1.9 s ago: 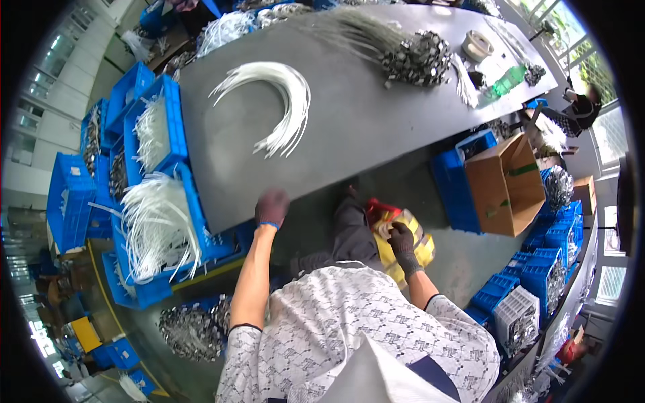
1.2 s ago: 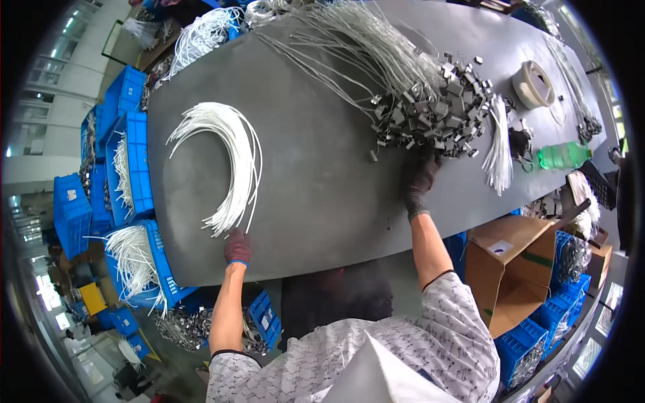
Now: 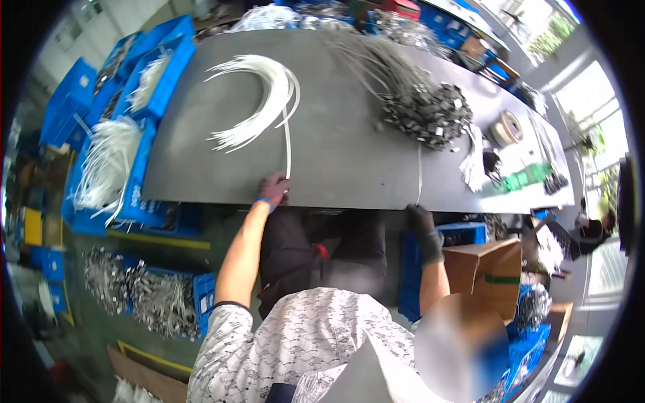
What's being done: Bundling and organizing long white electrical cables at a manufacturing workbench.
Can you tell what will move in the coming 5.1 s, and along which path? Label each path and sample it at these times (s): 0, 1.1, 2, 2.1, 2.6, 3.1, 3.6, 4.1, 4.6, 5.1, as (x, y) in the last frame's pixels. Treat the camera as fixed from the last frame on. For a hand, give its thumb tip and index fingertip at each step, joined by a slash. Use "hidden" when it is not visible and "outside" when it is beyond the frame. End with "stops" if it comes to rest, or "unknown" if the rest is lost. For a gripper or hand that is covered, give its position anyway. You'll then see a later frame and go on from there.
white cable sleeve: (285, 111) (348, 70) (334, 94) (330, 93) (355, 103) (383, 94) (364, 109) (358, 110) (358, 66) (403, 124)
thin wire with metal end block: (419, 161) (392, 214) (382, 222) (379, 229) (382, 237) (381, 241) (404, 251) (404, 222) (392, 211) (397, 222)
left hand: (289, 184)/(289, 182) (401, 132)/(403, 136) (373, 149)/(375, 151) (369, 150)/(370, 153) (388, 162)/(388, 164) (388, 174)/(390, 174) (389, 178)/(383, 178) (394, 177)/(392, 178) (399, 126)/(400, 127) (411, 213)/(410, 213)
right hand: (409, 214)/(407, 214) (395, 298)/(393, 296) (391, 310)/(389, 307) (392, 314)/(390, 311) (388, 318)/(386, 315) (386, 321)/(383, 316) (389, 334)/(387, 331) (390, 309)/(389, 304) (398, 302)/(395, 300) (392, 306)/(390, 304)

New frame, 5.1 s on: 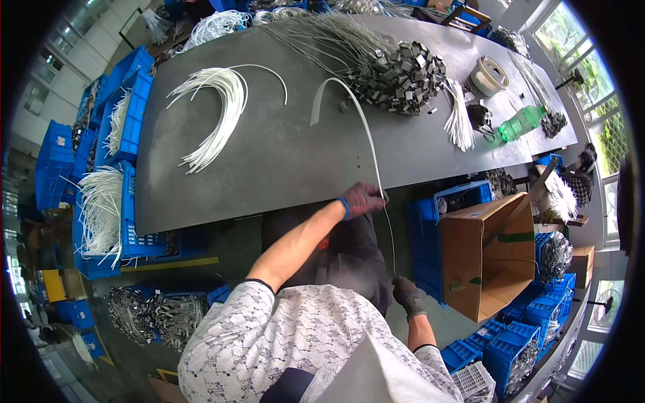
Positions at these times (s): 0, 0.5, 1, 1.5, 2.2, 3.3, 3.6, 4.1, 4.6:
white cable sleeve: (353, 98) (335, 98) (306, 97) (299, 100) stops
thin wire with metal end block: (383, 196) (340, 110) (307, 101) (292, 104) stops
white cable sleeve: (244, 65) (244, 65) (244, 65) (236, 65) (258, 78) (299, 81) (324, 106) (323, 111) (320, 103)
thin wire with metal end block: hidden hidden hidden hidden (416, 117) (373, 167) (377, 154) (341, 149) (328, 111)
left hand: (384, 190)/(384, 189) (374, 188)/(374, 192) (314, 141)/(309, 143) (283, 109)/(278, 112) (277, 158)/(283, 155) (355, 129)/(356, 132) (369, 146)/(371, 155) (334, 128)/(340, 129) (357, 189)/(361, 191)
right hand: (397, 284)/(394, 282) (385, 184)/(373, 185) (408, 127)/(422, 117) (405, 103)/(414, 111) (407, 174)/(403, 176) (387, 270)/(386, 267) (384, 239)/(382, 236) (382, 257)/(376, 260) (368, 190)/(358, 186)

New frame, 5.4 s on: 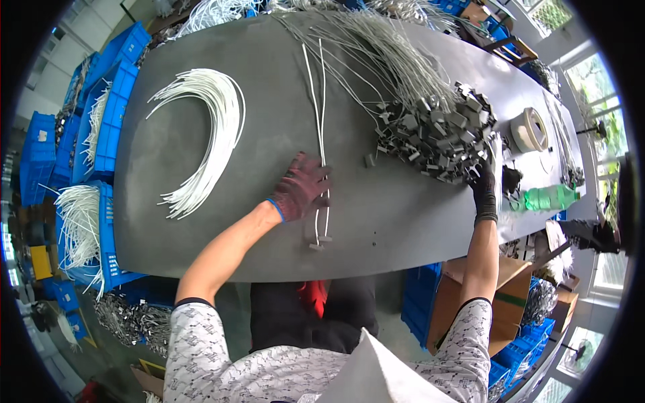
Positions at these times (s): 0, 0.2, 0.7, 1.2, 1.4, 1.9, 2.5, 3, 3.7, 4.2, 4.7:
white cable sleeve: (321, 141) (307, 136) (312, 137) (290, 145) stops
thin wire with metal end block: (321, 147) (309, 143) (315, 143) (296, 147) stops
bundle of wires with metal end blocks: (421, 109) (419, 110) (403, 106) stops
white cable sleeve: hidden hidden hidden hidden hidden hidden (224, 175) (231, 174) (231, 180) (171, 143) (200, 182)
thin wire with metal end block: hidden hidden hidden (430, 165) (426, 177) (415, 231) (395, 251) (387, 261) (386, 237) (366, 232) (371, 246)
left hand: (325, 202)/(327, 180) (316, 202)/(316, 179) (329, 189)/(323, 171) (234, 184)/(222, 175) (205, 198)/(198, 194) (204, 193)/(204, 189) (274, 261)/(273, 264) (271, 259)/(264, 253) (324, 257)/(321, 250) (308, 215)/(314, 213) (337, 236)/(341, 236)
right hand: (480, 157)/(472, 156) (467, 159)/(469, 146) (437, 165)/(439, 156) (428, 185)/(428, 188) (410, 248)/(408, 241) (386, 342)/(386, 341) (394, 336)/(394, 334) (379, 339)/(376, 336) (391, 330)/(389, 328) (395, 329)/(394, 326) (394, 339)/(393, 336)

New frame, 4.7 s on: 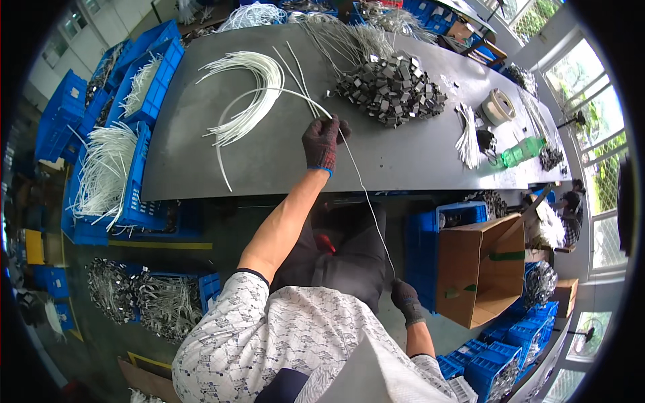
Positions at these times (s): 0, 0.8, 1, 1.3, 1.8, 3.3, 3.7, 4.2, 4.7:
white cable sleeve: (252, 92) (352, 109) (326, 112) (343, 107) (317, 93) (305, 106) stops
thin wire with metal end block: (367, 196) (365, 151) (342, 134) (347, 117) (320, 99) (305, 112) stops
white cable sleeve: hidden hidden hidden hidden hidden hidden (275, 89) (322, 68) (307, 72)
thin wire with metal end block: hidden hidden hidden hidden hidden (401, 217) (403, 223) (379, 175) (374, 197)
left hand: (335, 119)/(337, 123) (380, 177)/(379, 184) (368, 162)/(370, 171) (374, 186)/(373, 190) (324, 141)/(319, 144) (263, 134)/(261, 132) (275, 145)/(275, 147) (373, 132)/(374, 133) (356, 114)/(358, 118)
right hand: (395, 286)/(393, 285) (383, 255)/(383, 253) (386, 230)/(379, 236) (390, 194)/(371, 202) (386, 145)/(393, 139) (389, 308)/(388, 306) (391, 308)/(390, 305) (392, 266)/(391, 266) (392, 285)/(390, 285)

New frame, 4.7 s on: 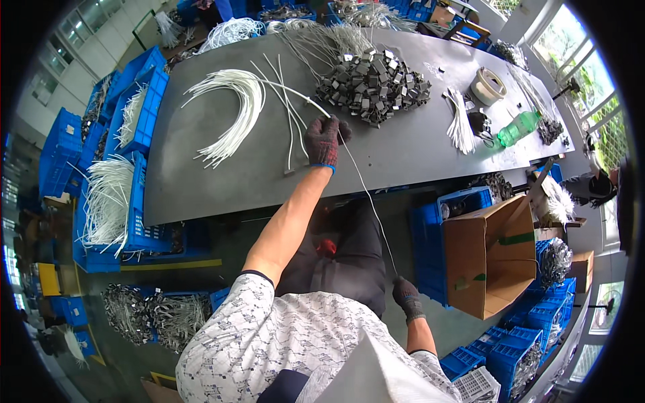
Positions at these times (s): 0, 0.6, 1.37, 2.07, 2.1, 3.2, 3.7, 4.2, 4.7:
white cable sleeve: (274, 84) (329, 104) (323, 120) (293, 122) stops
thin wire with metal end block: (369, 196) (358, 184) (329, 130) (294, 127) stops
white cable sleeve: hidden hidden hidden hidden hidden (235, 103) (286, 109) (258, 86) (327, 94)
thin wire with metal end block: hidden hidden hidden hidden hidden (386, 156) (386, 197) (374, 195) (347, 131)
left hand: (333, 117)/(336, 121) (356, 181)/(357, 179) (360, 200)/(362, 200) (247, 146)/(237, 144) (243, 145)/(233, 143) (249, 162)/(249, 162) (351, 150)/(351, 151) (340, 124)/(344, 130) (372, 178)/(371, 182)
right hand: (397, 283)/(396, 283) (395, 285)/(393, 284) (359, 215)/(366, 191) (374, 127)/(390, 119) (375, 126)/(390, 120) (406, 266)/(405, 267) (389, 279)/(388, 280) (396, 285)/(396, 283) (387, 216)/(384, 218)

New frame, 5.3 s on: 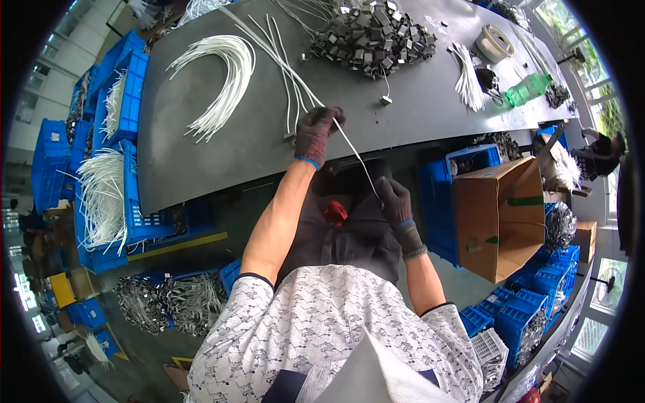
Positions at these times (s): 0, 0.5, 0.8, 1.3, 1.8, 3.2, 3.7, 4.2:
white cable sleeve: (294, 76) (310, 60) stops
thin wire with metal end block: (317, 101) (316, 69) stops
white cable sleeve: hidden hidden hidden hidden (219, 89) (319, 57) (309, 49) (283, 48)
thin wire with metal end block: (386, 79) (386, 79) (386, 79) (385, 76) (373, 84) (386, 157) (365, 108) (345, 115)
left hand: (324, 110)/(331, 113) (339, 130)/(343, 135) (240, 98)/(238, 97) (220, 103)/(218, 105) (229, 142)/(232, 143) (379, 139)/(377, 141) (357, 111)/(364, 114) (330, 96)/(337, 98)
right hand: (381, 181)/(378, 189) (342, 143)/(347, 138) (336, 113)/(335, 112) (385, 99)/(399, 95) (402, 155)/(405, 148) (406, 252)/(405, 252) (397, 202)/(398, 202) (385, 217)/(385, 222)

